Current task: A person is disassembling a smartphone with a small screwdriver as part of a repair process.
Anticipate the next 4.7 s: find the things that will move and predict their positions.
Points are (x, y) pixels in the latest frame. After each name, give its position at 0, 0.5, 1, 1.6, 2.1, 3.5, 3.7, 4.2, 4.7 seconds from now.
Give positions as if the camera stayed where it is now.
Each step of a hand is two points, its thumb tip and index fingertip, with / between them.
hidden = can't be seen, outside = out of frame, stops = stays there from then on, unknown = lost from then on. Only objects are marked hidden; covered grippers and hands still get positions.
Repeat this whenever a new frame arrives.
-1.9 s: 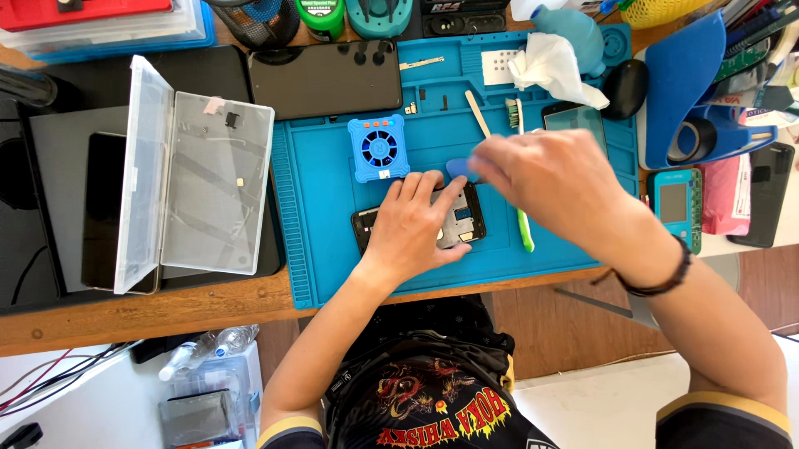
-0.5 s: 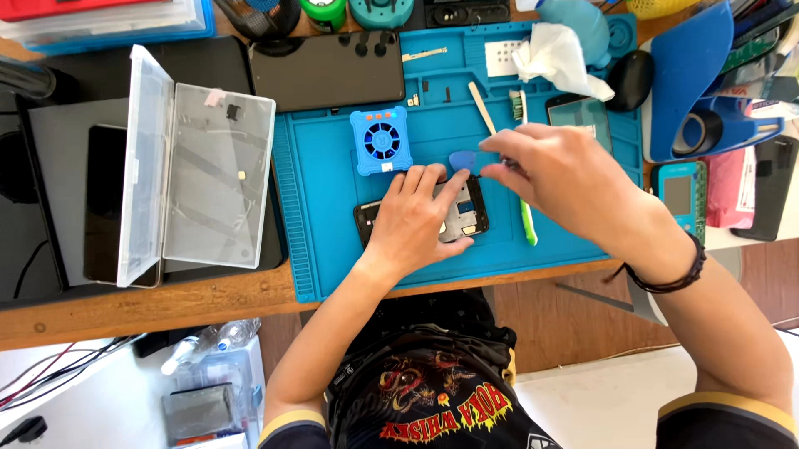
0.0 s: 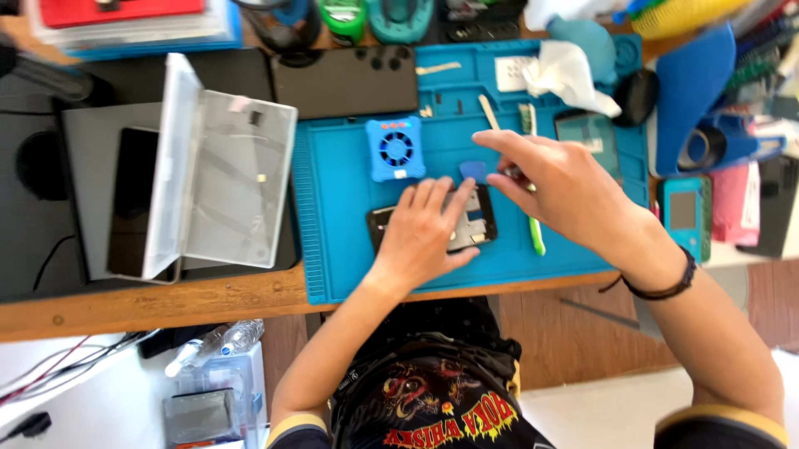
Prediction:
small silver screwdriver: (519, 177) (482, 132) (267, 123) (248, 127) (446, 165) (534, 210) (535, 211) (521, 220) (503, 220)
left hand: (477, 249)/(470, 180) (428, 266)/(405, 202) (422, 267)/(396, 209) (423, 269)/(397, 214) (373, 224)/(356, 200) (447, 221)/(448, 220) (463, 238)/(448, 194) (436, 259)/(421, 196) (431, 257)/(423, 199)
right hand: (493, 181)/(478, 141) (463, 135)/(471, 88) (264, 130)/(244, 101) (245, 135)/(223, 107) (439, 168)/(445, 134) (520, 222)/(528, 194) (519, 220)/(520, 190) (517, 228)/(502, 207) (484, 229)/(479, 199)

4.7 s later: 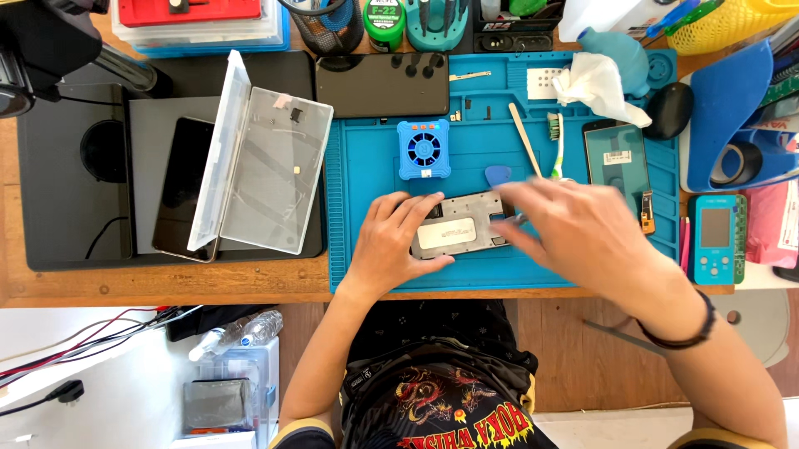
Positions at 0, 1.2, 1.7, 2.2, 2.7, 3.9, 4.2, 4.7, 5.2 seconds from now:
small silver screwdriver: (519, 218) hidden hidden hidden hidden hidden (483, 192) (328, 116) (370, 107)
opened smartphone with metal midframe: (454, 226) (454, 225) (454, 225) (454, 224) (454, 224) (452, 225) (452, 226) (439, 233) (437, 231)
left hand: (448, 255)/(443, 196) (448, 253)/(443, 199) (447, 253)/(441, 199) (447, 255)/(441, 199) (447, 252)/(440, 199) (451, 256)/(438, 200) (451, 259)/(437, 201) (447, 262)/(429, 202) (329, 159)/(289, 111)
right hand: (500, 226)/(497, 197) (505, 218)/(503, 192) (507, 223)/(497, 199) (506, 229)/(478, 203) (501, 229)/(475, 199) (499, 231)/(471, 191) (473, 194)/(463, 159) (323, 108)/(302, 60) (366, 90)/(351, 42)

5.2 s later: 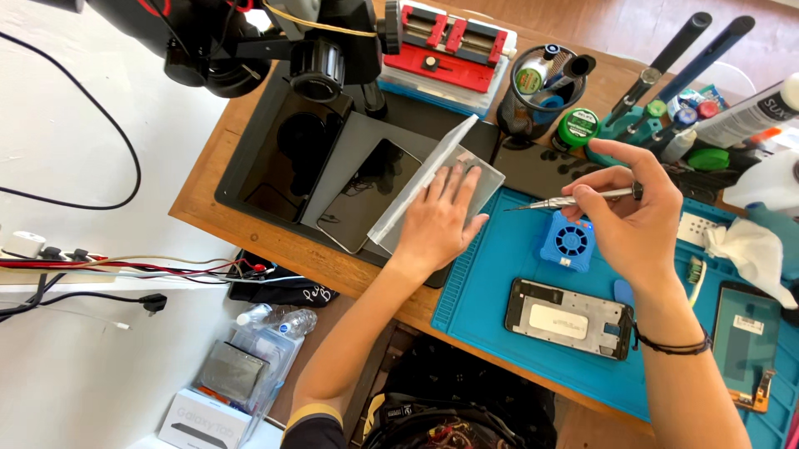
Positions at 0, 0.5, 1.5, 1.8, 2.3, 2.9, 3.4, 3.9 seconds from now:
small silver screwdriver: (577, 200) (572, 202) (544, 194) (514, 187) (517, 184) (542, 181) (550, 184) (536, 189)
left hand: (487, 216)/(476, 168) (462, 214)/(460, 184) (434, 223)/(443, 197) (430, 225)/(440, 199) (441, 217)/(458, 189) (458, 194)/(470, 164) (441, 222)/(455, 199) (432, 228)/(456, 209)
right hand: (579, 186)/(589, 149) (573, 190)/(580, 151) (547, 189)/(551, 140) (514, 186)/(517, 143) (517, 179)/(521, 140) (542, 177)/(549, 134) (553, 180)/(561, 137) (537, 185)/(543, 142)

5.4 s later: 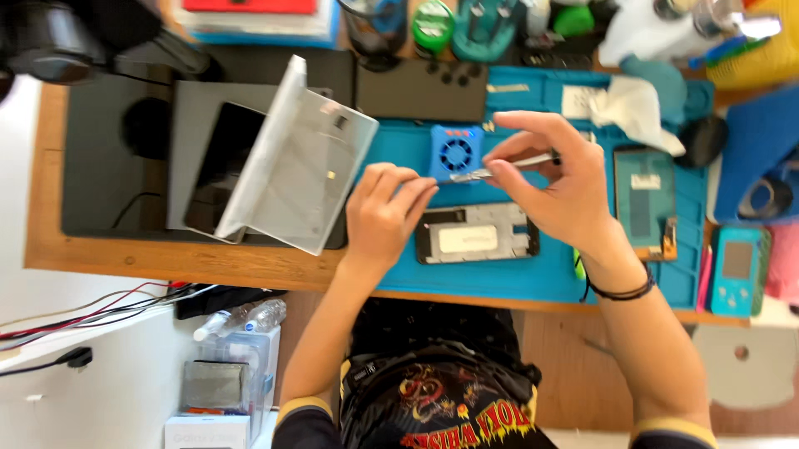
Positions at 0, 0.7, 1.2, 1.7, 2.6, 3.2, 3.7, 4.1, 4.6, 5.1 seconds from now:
small silver screwdriver: (502, 168) (543, 217) (587, 234) (570, 238) (568, 234) (565, 238) (564, 233) (558, 237) (566, 237) (451, 187)
left hand: (434, 183)/(429, 185) (497, 219)/(491, 201) (480, 263)/(471, 203) stops
right hand: (494, 161)/(500, 114) (531, 224)/(526, 189) (573, 234)/(560, 204) (550, 234)/(533, 212) (551, 242)/(533, 207) (551, 239)/(532, 213) (543, 236)/(533, 199) (553, 236)/(527, 207) (553, 238)/(533, 200) (441, 188)/(440, 152)

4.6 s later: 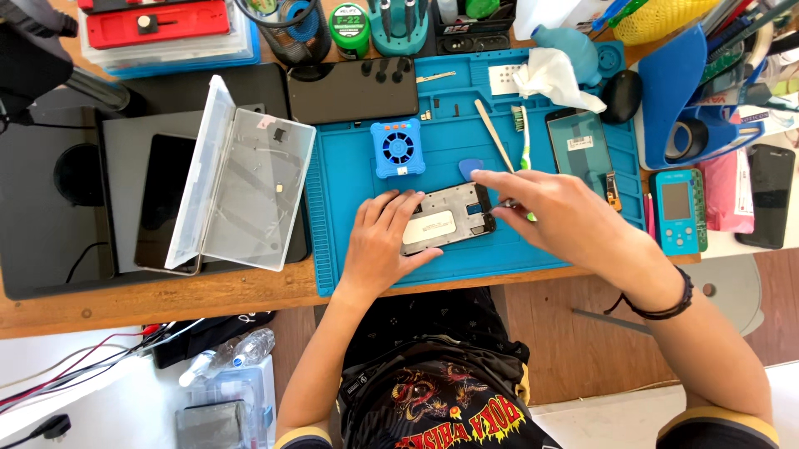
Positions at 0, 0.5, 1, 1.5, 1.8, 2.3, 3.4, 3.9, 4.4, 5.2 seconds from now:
small silver screwdriver: (509, 205) (385, 174) (282, 157) (289, 145) (381, 140) (445, 187) (470, 196) (446, 187) (441, 187) hidden
left hand: (439, 247)/(423, 194) (442, 250)/(420, 194) (441, 246)/(416, 197) (440, 249)/(413, 206) (369, 215)/(365, 207) (390, 210)/(385, 206) (435, 247)/(400, 189) (414, 254)/(374, 203) stops
right hand: (498, 208)/(472, 175) (377, 178)/(367, 142) (281, 160)/(251, 131) (287, 149)/(262, 109) (371, 140)/(369, 94) (442, 194)/(444, 139) (468, 206)/(444, 172) (436, 197)/(411, 166) (431, 196)/(404, 169) (384, 212)/(351, 192)

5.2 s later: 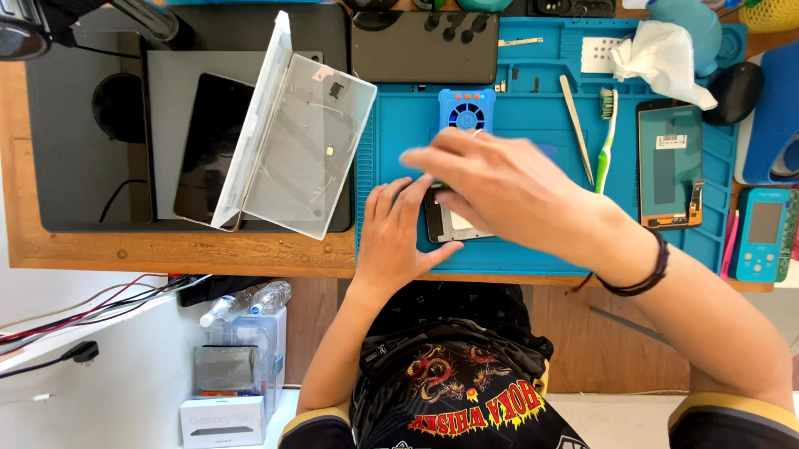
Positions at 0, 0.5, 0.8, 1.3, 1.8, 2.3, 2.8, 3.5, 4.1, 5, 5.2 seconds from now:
small silver screwdriver: hidden hidden hidden hidden hidden hidden hidden (445, 171) (394, 121) (346, 112) (422, 135)
opened smartphone with metal midframe: (484, 211) (486, 210) (487, 210) (487, 210) (485, 212) (486, 211) (489, 208) (485, 213) (480, 212) (469, 218) (469, 218)
left hand: (462, 239)/(427, 179) (463, 241)/(432, 179) (461, 242)/(432, 181) (456, 241)/(433, 180) (457, 241)/(430, 181) (456, 241)/(432, 181) (456, 239)/(431, 182) (457, 240)/(431, 177) (458, 242)/(429, 173) (453, 243)/(415, 185) (388, 207)/(367, 196)
right hand: (444, 191)/(414, 164) (441, 182)/(417, 151) (443, 181)/(413, 155) (429, 191)/(406, 151) (430, 184)/(444, 170) (442, 190)/(432, 180) (436, 179)/(433, 170) (442, 179)/(427, 159) (392, 125)/(372, 110) (344, 119)/(326, 86) (411, 139)/(414, 92)

